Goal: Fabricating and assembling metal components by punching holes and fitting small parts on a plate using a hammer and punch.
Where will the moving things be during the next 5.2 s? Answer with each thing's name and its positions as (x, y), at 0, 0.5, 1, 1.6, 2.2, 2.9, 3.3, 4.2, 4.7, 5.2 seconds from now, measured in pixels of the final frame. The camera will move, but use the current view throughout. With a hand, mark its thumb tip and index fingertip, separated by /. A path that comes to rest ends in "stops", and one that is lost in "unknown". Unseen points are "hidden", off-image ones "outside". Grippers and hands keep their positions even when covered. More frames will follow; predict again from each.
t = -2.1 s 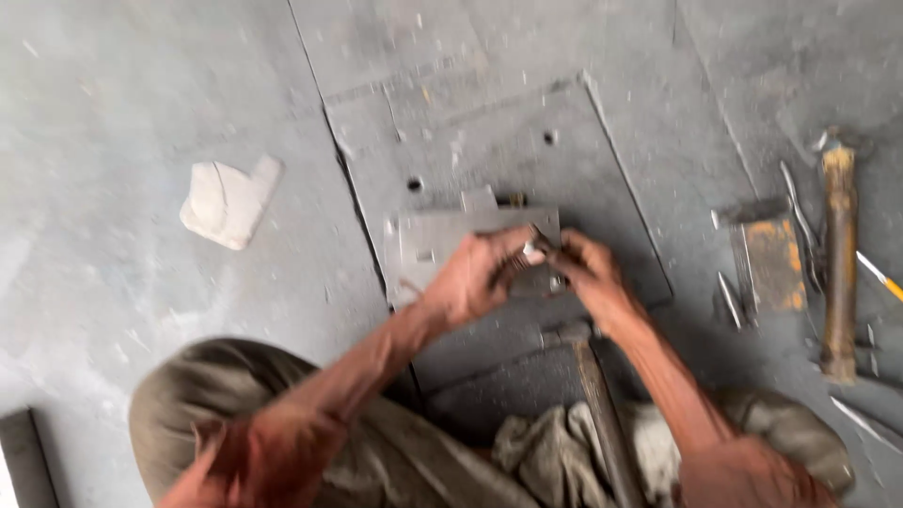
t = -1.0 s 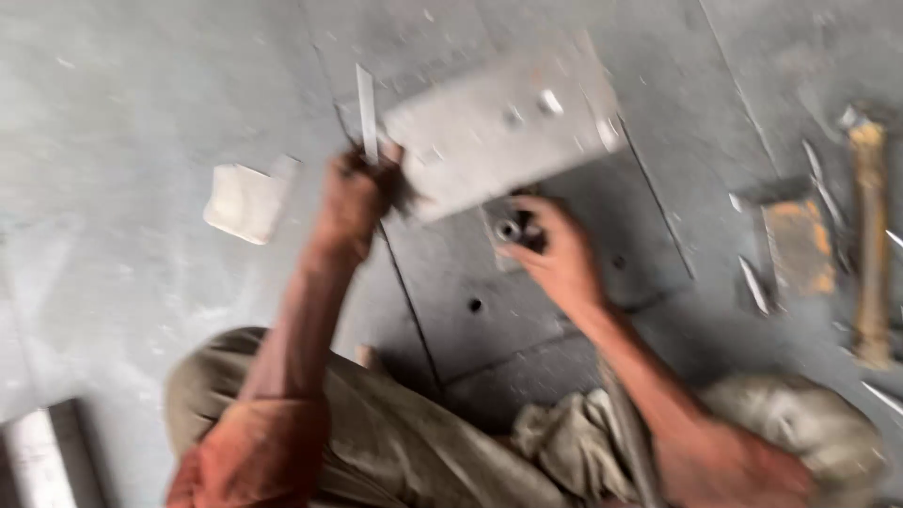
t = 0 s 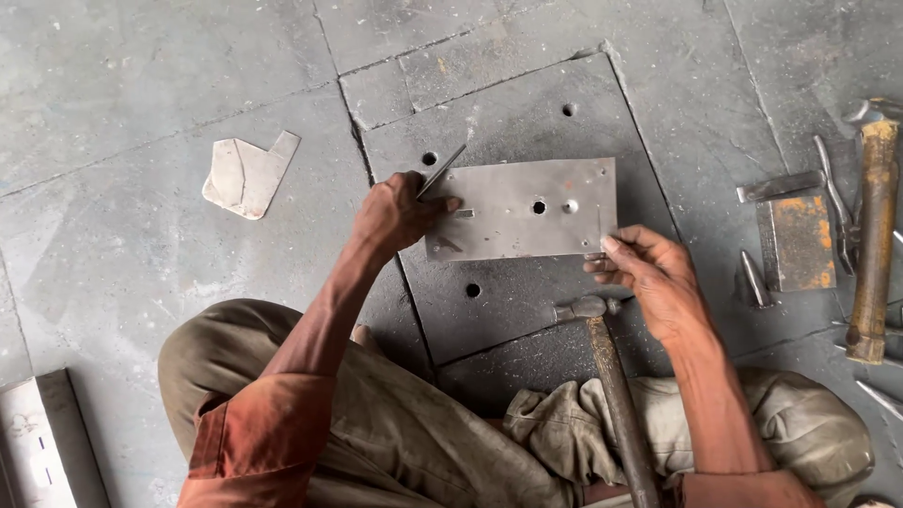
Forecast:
rectangular steel plate with holes: (521, 209) (522, 209) (520, 206) (526, 205) (521, 204) (512, 213) (519, 208) (525, 207) (517, 227) (524, 224)
ball-peen hammer with dark wooden handle: (617, 392) (603, 393) (599, 286) (557, 258) (547, 272) (567, 280) (546, 295) (568, 285) (561, 289) (548, 291)
slim steel punch: (440, 172) (451, 173) (452, 170) (465, 174) (454, 171) (451, 181) (457, 178) (467, 170) (459, 200) (468, 196)
left hand: (452, 204)/(423, 207) (465, 214)/(429, 195) (460, 202)/(423, 192) (471, 202)/(429, 189) (463, 202)/(420, 189) (458, 211)/(424, 198) (462, 208)/(420, 198) (463, 212)/(430, 203) (472, 221)/(424, 203) (472, 215)/(431, 193)
right hand: (605, 243)/(601, 243) (593, 368)/(627, 315) (618, 293)/(623, 228) (586, 272)/(578, 222) (579, 274)/(568, 225) (579, 291)/(570, 246) (577, 287)/(571, 244) (590, 288)/(594, 241) (582, 296)/(582, 245) (585, 288)/(579, 237)

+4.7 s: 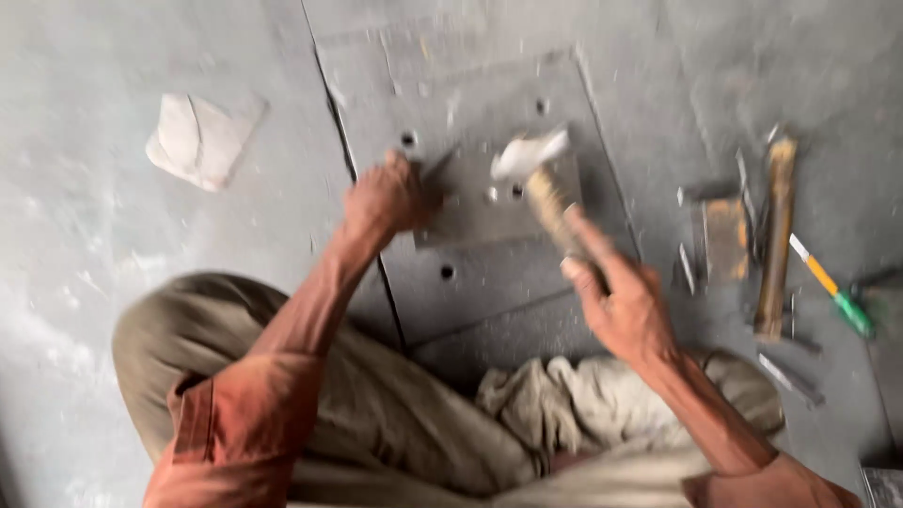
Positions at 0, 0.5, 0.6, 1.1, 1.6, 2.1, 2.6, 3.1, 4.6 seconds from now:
rectangular steel plate with holes: (498, 199) (505, 196) (503, 183) (497, 179) (498, 178) (502, 205) (507, 188) stops
ball-peen hammer with dark wooden handle: (581, 254) (568, 256) (581, 239) (549, 247) (578, 235) (561, 256) (554, 253) (689, 304) (680, 265)
slim steel punch: (439, 167) (442, 165) (438, 155) (424, 157) (425, 152) (434, 180) (413, 112) (494, 104) (528, 179)
left hand: (451, 189)/(401, 167) (452, 184)/(409, 156) (452, 186)/(415, 158) (446, 171)/(404, 152) (445, 169)/(402, 155) (431, 180)/(400, 157) (428, 146)/(398, 146) (509, 132)/(505, 140) (508, 184)/(513, 168)
right hand: (567, 267)/(575, 218) (568, 261)/(569, 211) (571, 257)/(574, 205) (555, 250)/(552, 202) (554, 251)/(557, 201) (554, 258)/(557, 209) (548, 270)/(543, 216) (678, 302)/(670, 285) (658, 291)/(671, 258)

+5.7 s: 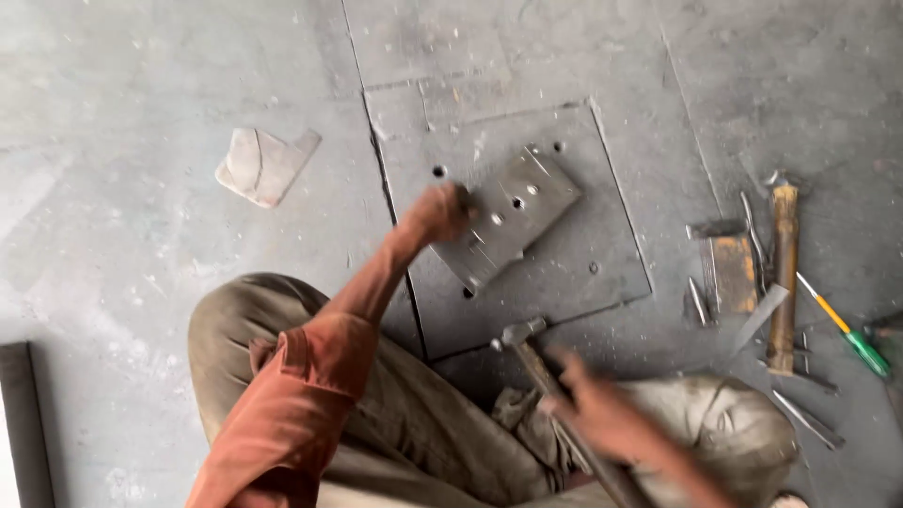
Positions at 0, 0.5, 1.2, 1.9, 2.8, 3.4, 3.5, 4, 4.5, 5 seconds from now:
rectangular steel plate with holes: (504, 219) (508, 220) (490, 242) (482, 243) (504, 244) (295, 121) (146, 259) (212, 376) (221, 411) (437, 357)
ball-peen hammer with dark wooden handle: (564, 409) (633, 266) (624, 247) (592, 242) (714, 285) stops
small tapered flat metal piece: (244, 159) (244, 159) (244, 159) (244, 159) (244, 159) (258, 183) (259, 186) (268, 202) (378, 231) (546, 275)
left hand: (472, 205)/(464, 200) (486, 268)/(494, 185) (466, 293)/(468, 209) (465, 289)/(456, 209) (489, 233)/(454, 186) (262, 134)/(257, 100) (117, 227)/(125, 172) (224, 389)/(209, 314) (144, 406)/(199, 373) (405, 340)/(425, 316)
right hand: (558, 385)/(572, 341) (617, 263)/(619, 227) (603, 259)/(593, 230) (576, 241)/(569, 210) (530, 301)/(526, 295) (466, 210)/(449, 219) (370, 200)/(357, 199) (328, 235)/(320, 192) (381, 243)/(343, 227) (583, 278)/(578, 247)

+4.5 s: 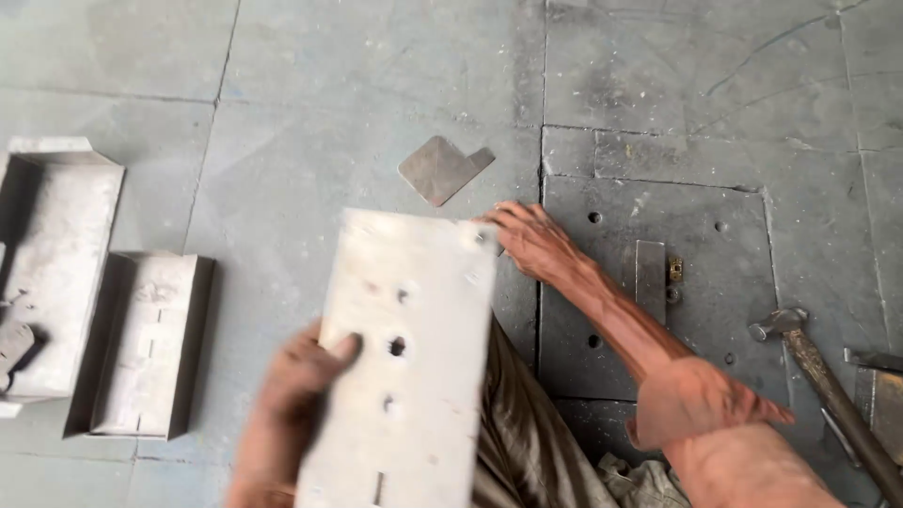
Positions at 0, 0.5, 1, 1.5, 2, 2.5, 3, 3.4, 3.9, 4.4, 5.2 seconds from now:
rectangular steel plate with holes: (399, 370) (614, 387) (670, 428) (676, 427) (668, 427) (667, 427) (668, 426) (677, 437) (781, 507) outside outside
small tapered flat metal piece: (592, 244) (779, 352) (721, 420) (719, 413) (709, 412) (711, 412) (697, 402) (702, 406) hidden hidden hidden
left hand: (351, 346)/(369, 321) (600, 363)/(594, 338) (660, 386)/(671, 385) (665, 390)/(677, 388) (658, 394)/(670, 390) (659, 395)/(671, 393) (674, 417)/(670, 392) (690, 419)/(681, 396) (640, 407)/(646, 466) outside outside
right hand: (508, 238)/(481, 211) (770, 356)/(766, 323) (688, 484)/(752, 390) (675, 472)/(747, 386) (671, 468)/(755, 395) (677, 467)/(762, 401) (662, 460)/(747, 384) (695, 431)/(683, 411) unknown

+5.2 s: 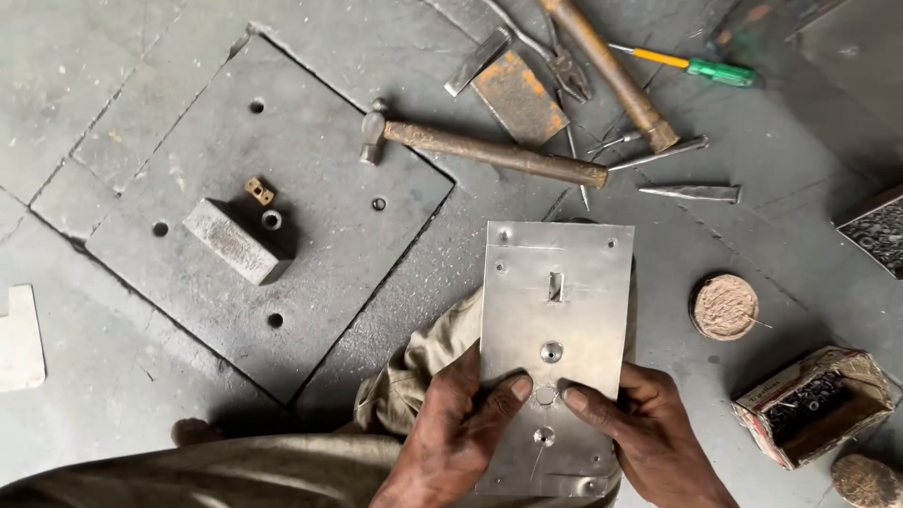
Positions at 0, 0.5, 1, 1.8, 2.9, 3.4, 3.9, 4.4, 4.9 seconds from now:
rectangular steel plate with holes: (553, 358) (518, 347) (536, 335) (539, 336) (535, 332) (532, 330) (534, 330) (549, 324) (535, 336)
thin applicator stick: (758, 322) (730, 325) (756, 338) (530, 378) (531, 367) (536, 366) (531, 371) (540, 381) (711, 352)
left hand: (525, 381)/(533, 348) (505, 361)/(494, 356) (528, 355)/(524, 337) (519, 353)/(519, 330) (516, 352)/(512, 324) (513, 351)/(512, 325) (513, 353)/(515, 338) (514, 357)/(509, 360) (520, 353)/(515, 345)
right hand: (578, 395)/(563, 378) (734, 331)/(738, 315) (769, 339)/(779, 334) (554, 386)/(561, 378) (560, 384)/(564, 372) (574, 390)/(565, 376) (567, 401)/(559, 377) (579, 406)/(576, 385) (726, 366)/(731, 362)

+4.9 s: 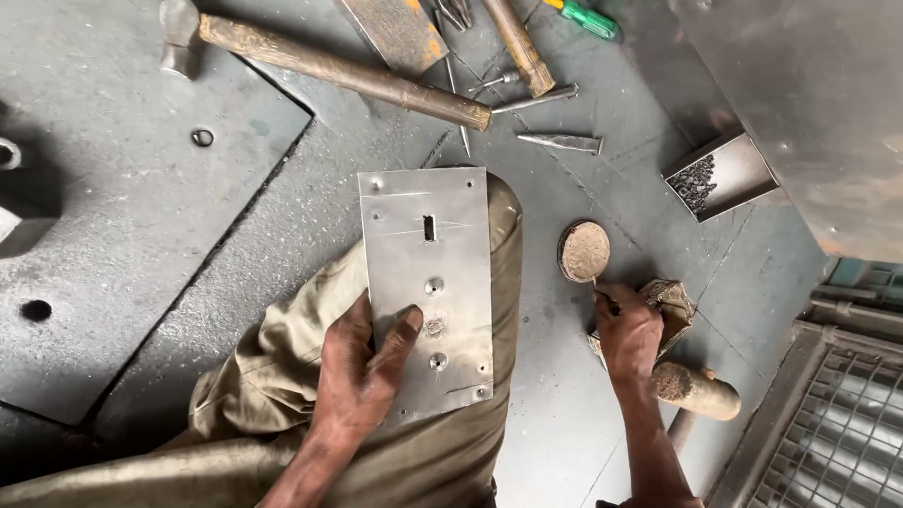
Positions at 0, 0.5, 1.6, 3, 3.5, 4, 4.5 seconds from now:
thin applicator stick: (594, 284) (609, 276) (451, 324) (447, 338) (600, 261) (591, 263) (451, 293)
left hand: (415, 316)/(408, 306) (411, 316)/(403, 298) (409, 318)/(409, 291) (409, 321)/(408, 302) (408, 317)/(406, 289) (413, 317)/(406, 291) (413, 317)/(413, 287)
right hand: (604, 295)/(607, 290) (619, 290)/(617, 279) (461, 335)/(467, 322) (458, 343)/(469, 337) (610, 260)/(610, 263) (605, 265)/(606, 265) (474, 304)/(477, 293)

